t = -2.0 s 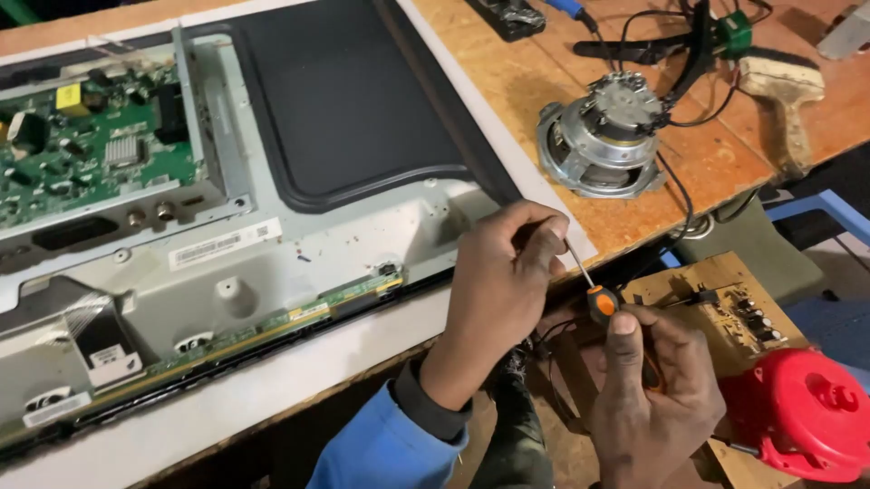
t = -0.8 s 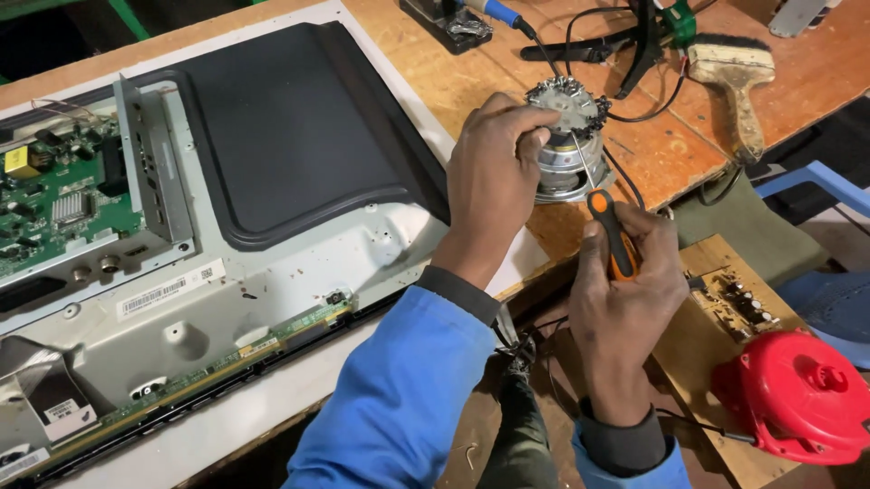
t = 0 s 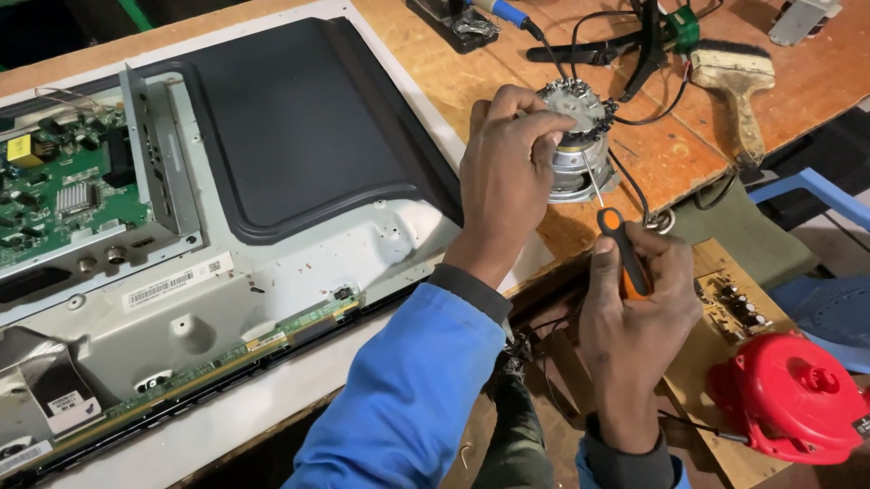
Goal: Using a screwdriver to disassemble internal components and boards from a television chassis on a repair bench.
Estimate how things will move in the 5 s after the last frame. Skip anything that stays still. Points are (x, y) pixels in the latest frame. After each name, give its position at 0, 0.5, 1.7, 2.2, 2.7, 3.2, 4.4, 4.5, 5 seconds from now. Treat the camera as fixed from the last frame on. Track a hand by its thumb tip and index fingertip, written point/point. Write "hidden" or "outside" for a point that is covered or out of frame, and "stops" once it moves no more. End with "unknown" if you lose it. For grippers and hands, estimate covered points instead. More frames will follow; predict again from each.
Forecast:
orange and black screwdriver: (614, 231) (617, 259) (400, 413) (417, 395) (393, 406) (403, 411) (389, 424) (393, 414) (402, 414)
left hand: (547, 137)/(568, 126) (529, 137)/(552, 95) (358, 399)/(350, 361) (365, 394)/(354, 348) (371, 395)/(349, 350) (362, 398)/(350, 348) (359, 408)/(350, 351) stops
right hand: (608, 238)/(628, 229) (613, 265)/(622, 261) (387, 440)/(425, 392) (453, 394)/(414, 377) (399, 426)/(441, 389) (379, 421)/(453, 388) (352, 430)/(458, 380) (391, 431)/(434, 386) (370, 426)/(446, 390)

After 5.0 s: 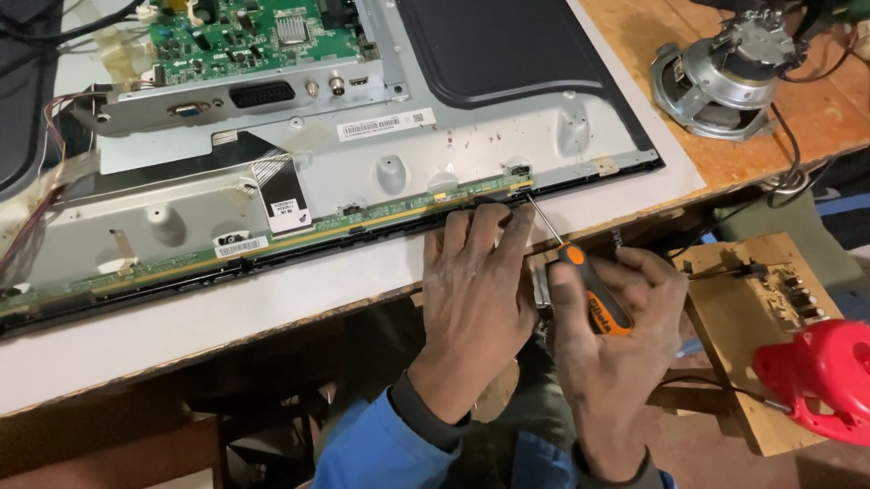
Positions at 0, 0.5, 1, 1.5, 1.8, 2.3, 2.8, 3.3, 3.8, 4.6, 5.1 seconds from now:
orange and black screwdriver: (582, 268) (577, 267) (577, 269) (579, 267) (586, 270) (649, 249) (800, 162) (804, 140) (797, 140) (774, 135) (735, 206)
left hand: (516, 271)/(524, 211) (515, 273)/(525, 212) (512, 275)/(524, 212) (520, 267)/(523, 212) (524, 250)/(522, 205) (633, 137)/(643, 153) (833, 23)/(792, 50) (829, 16)/(791, 43) (760, 55)/(763, 56) (707, 129)/(751, 52) (726, 133)/(739, 104)
right hand: (560, 268)/(620, 257) (565, 271)/(627, 266) (562, 272)/(614, 259) (575, 274)/(596, 271) (580, 275)/(605, 275) (647, 249)/(669, 258) (807, 164)/(822, 170) (810, 136)/(815, 152) (803, 138)/(801, 154) (780, 133)/(781, 148) (741, 209)/(751, 219)

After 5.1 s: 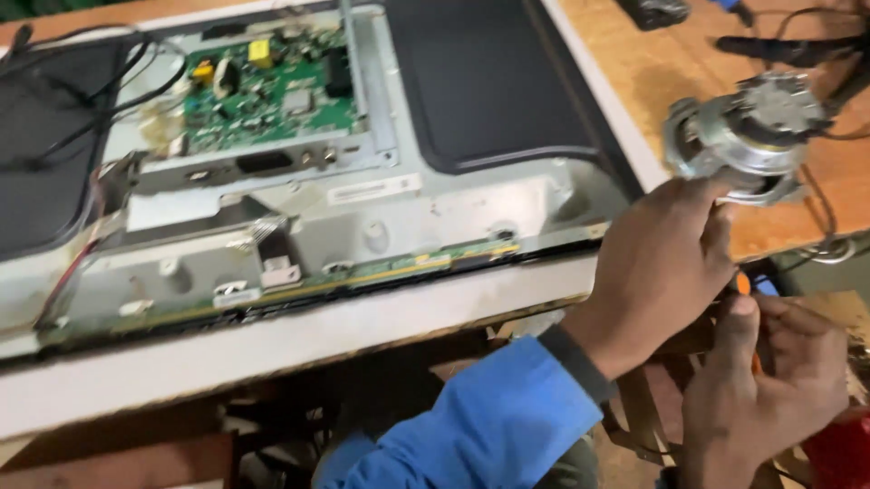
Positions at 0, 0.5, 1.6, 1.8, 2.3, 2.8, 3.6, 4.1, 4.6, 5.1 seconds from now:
orange and black screwdriver: (744, 287) (455, 370) (458, 356) (460, 356) (464, 363) (455, 364) (455, 362) (461, 342) (450, 349) (465, 342)
left hand: (723, 214)/(741, 183) (424, 341)/(428, 309) (434, 337)/(428, 366) (434, 334)/(422, 371) (435, 338)/(442, 323) (424, 335)/(442, 323) (395, 295)/(409, 277) (399, 281)/(416, 267) (410, 281)/(416, 261) (410, 283)/(417, 262)
right hand: (749, 291)/(762, 302) (451, 386)/(471, 353) (464, 376)/(468, 359) (465, 377)/(467, 358) (482, 365)/(458, 371) (440, 370)/(479, 359) (440, 372)/(494, 356) (445, 354)/(495, 342) (448, 367)/(476, 359) (458, 354)/(502, 344)

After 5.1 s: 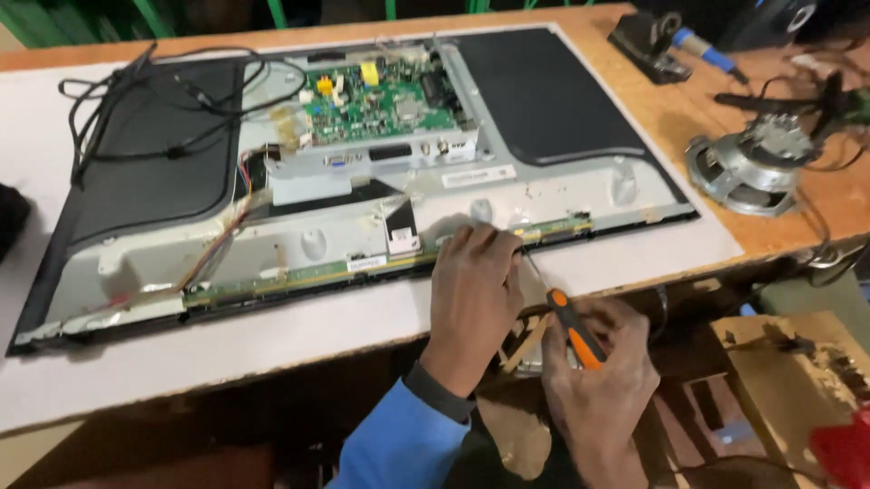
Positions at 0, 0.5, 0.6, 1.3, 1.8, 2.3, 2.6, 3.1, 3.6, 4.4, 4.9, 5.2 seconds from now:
orange and black screwdriver: (563, 307) (560, 306) (565, 305) (567, 311) (568, 304) (571, 305) (568, 306) (570, 312) (576, 314) (571, 312) (580, 304) (594, 298)
right hand: (557, 318)/(597, 306) (568, 314)/(597, 312) (564, 313)/(598, 306) (558, 320)/(599, 303) (580, 312)/(588, 308) (557, 310)/(610, 319) (565, 309)/(601, 313) (563, 322)/(604, 306) (566, 324)/(593, 316) (560, 324)/(582, 318) (577, 312)/(592, 300) (580, 309)/(614, 296)

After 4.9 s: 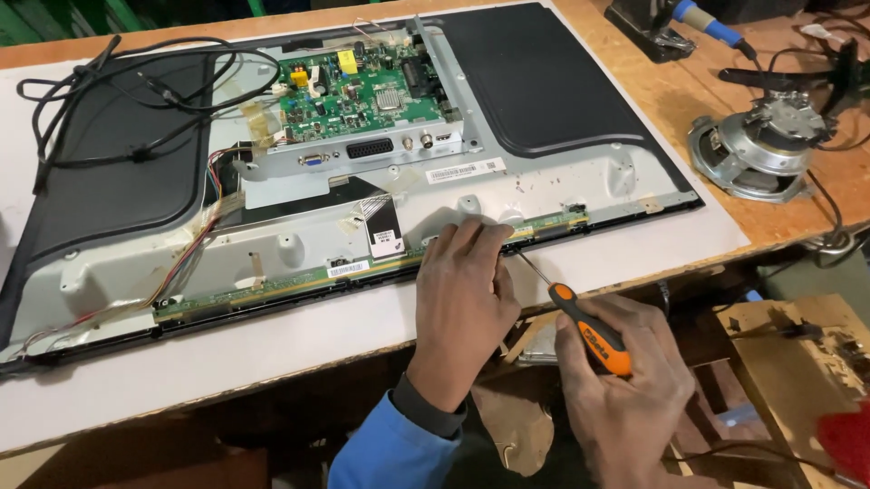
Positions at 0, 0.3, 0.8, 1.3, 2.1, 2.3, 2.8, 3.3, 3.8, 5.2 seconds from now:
orange and black screwdriver: (571, 304) (586, 298) (585, 300) (574, 292) (576, 278) (586, 271) (598, 252) (597, 241) (589, 238) (584, 236)
right hand: (568, 314)/(584, 300) (571, 311)/(608, 296) (568, 306)/(608, 294) (564, 289)/(592, 287) (571, 285)/(591, 271) (575, 272)/(615, 263) (575, 241)/(637, 240) (570, 232)/(637, 220) (566, 227)/(635, 217) (568, 228)/(629, 204)

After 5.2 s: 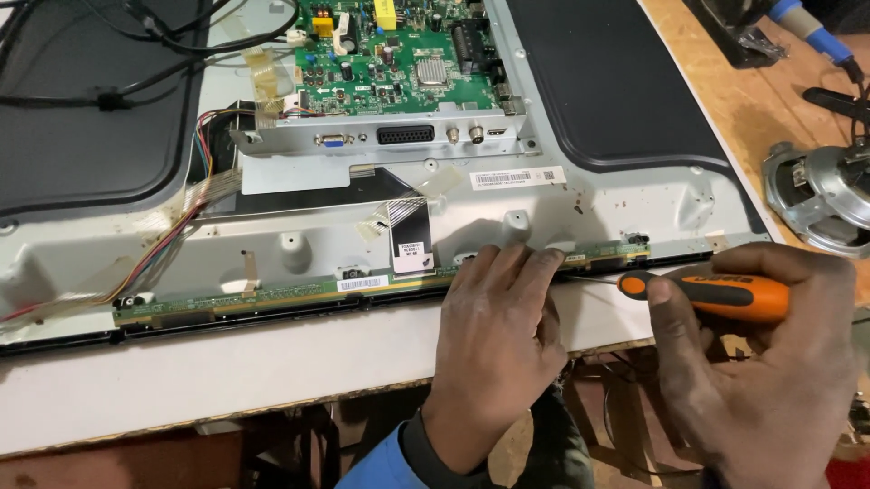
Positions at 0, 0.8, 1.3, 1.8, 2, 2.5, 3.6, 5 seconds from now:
orange and black screwdriver: (669, 289) outside outside outside outside outside outside outside
left hand: (537, 311)/(557, 251) (668, 300)/(687, 271) (863, 191)/outside (852, 188)/outside (858, 186)/outside (854, 187)/outside (849, 183)/outside (867, 173)/outside
right hand: (652, 278)/(736, 261) (867, 330)/outside outside outside outside outside outside outside

